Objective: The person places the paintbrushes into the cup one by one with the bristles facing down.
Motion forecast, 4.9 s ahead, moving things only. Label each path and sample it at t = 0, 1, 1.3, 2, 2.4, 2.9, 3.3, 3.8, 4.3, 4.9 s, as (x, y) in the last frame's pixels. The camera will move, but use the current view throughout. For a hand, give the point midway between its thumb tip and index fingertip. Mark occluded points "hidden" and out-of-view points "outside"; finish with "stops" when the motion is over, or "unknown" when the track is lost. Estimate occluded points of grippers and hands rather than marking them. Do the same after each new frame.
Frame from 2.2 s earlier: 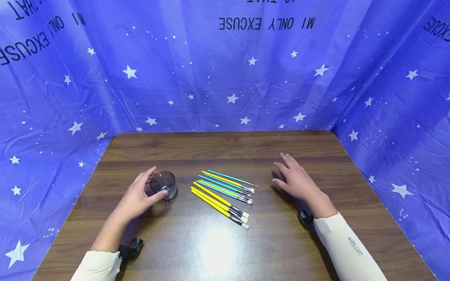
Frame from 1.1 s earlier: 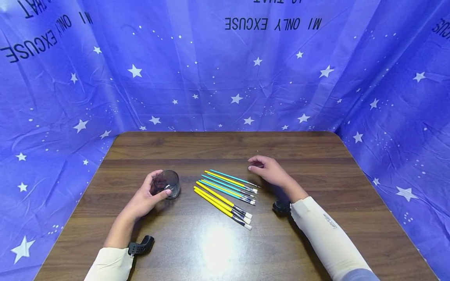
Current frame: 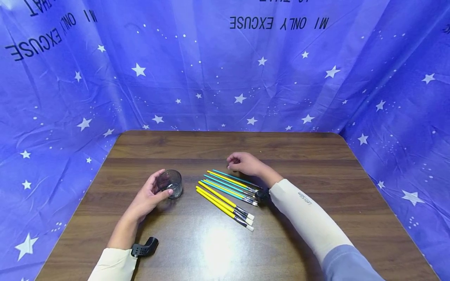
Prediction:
thin teal paintbrush: (238, 179) (238, 179) (237, 179) (237, 178) (233, 174) (225, 174) (218, 175) (207, 173) (198, 164) (187, 152)
right hand: (228, 165) (220, 172) (220, 173) (219, 171) (217, 164) (212, 161) (206, 158) (201, 152) (197, 142) (190, 130)

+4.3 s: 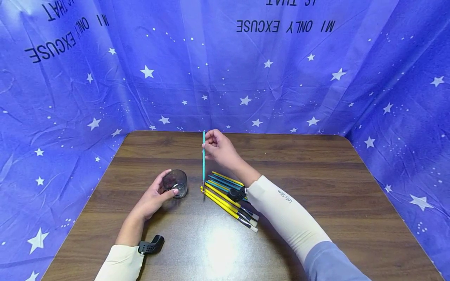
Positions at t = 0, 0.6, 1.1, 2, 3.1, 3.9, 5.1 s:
thin teal paintbrush: (204, 165) (193, 152) (185, 163) (182, 166) stops
right hand: (203, 143) (196, 131) (189, 145) (194, 157) (214, 169) (216, 174) (218, 170)

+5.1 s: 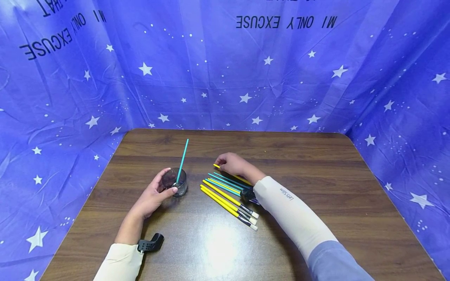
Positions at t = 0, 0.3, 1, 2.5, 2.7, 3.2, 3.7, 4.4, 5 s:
yellow paintbrush: (236, 177) (236, 175) (231, 171) (196, 148) (191, 152) (184, 163) stops
right hand: (218, 168) (217, 165) (214, 154) (207, 123) (202, 128) (189, 141) (191, 147) (210, 166) (216, 173)

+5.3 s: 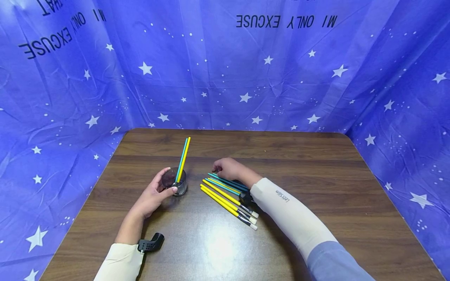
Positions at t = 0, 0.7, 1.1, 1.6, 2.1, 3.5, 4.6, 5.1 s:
teal paintbrush: (235, 183) (235, 183) (235, 183) (236, 183) (236, 180) (214, 164) (187, 160) (184, 163)
right hand: (215, 174) (217, 173) (219, 177) (218, 176) (218, 169) (209, 137) (194, 137) (190, 143)

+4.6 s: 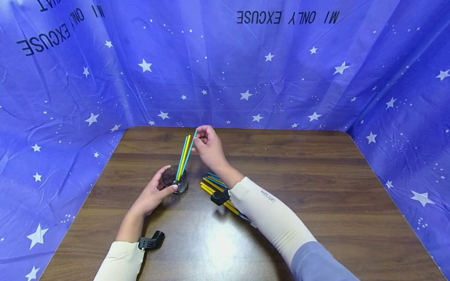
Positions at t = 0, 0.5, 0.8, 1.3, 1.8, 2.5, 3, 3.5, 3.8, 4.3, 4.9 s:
teal paintbrush: (232, 184) (232, 184) (232, 184) (232, 184) (232, 184) (232, 184) (232, 185) (233, 184) (233, 184) (234, 181) (232, 174)
right hand: (194, 135) (190, 142) (194, 143) (202, 165) (210, 172) (210, 175) (212, 174) (211, 174) (212, 174) (215, 170) (211, 157)

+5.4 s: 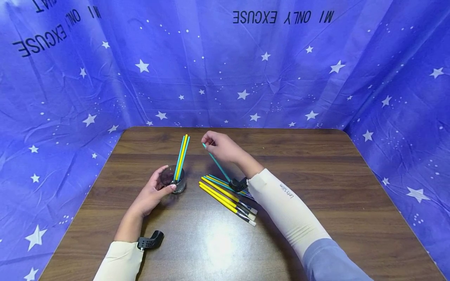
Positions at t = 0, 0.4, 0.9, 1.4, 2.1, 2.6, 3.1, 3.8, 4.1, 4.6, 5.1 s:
teal paintbrush: (221, 169) (210, 164) (198, 151) (189, 150) (184, 161) stops
right hand: (204, 145) (201, 137) (204, 122) (199, 124) (192, 138) (200, 151) (210, 165) (211, 176) stops

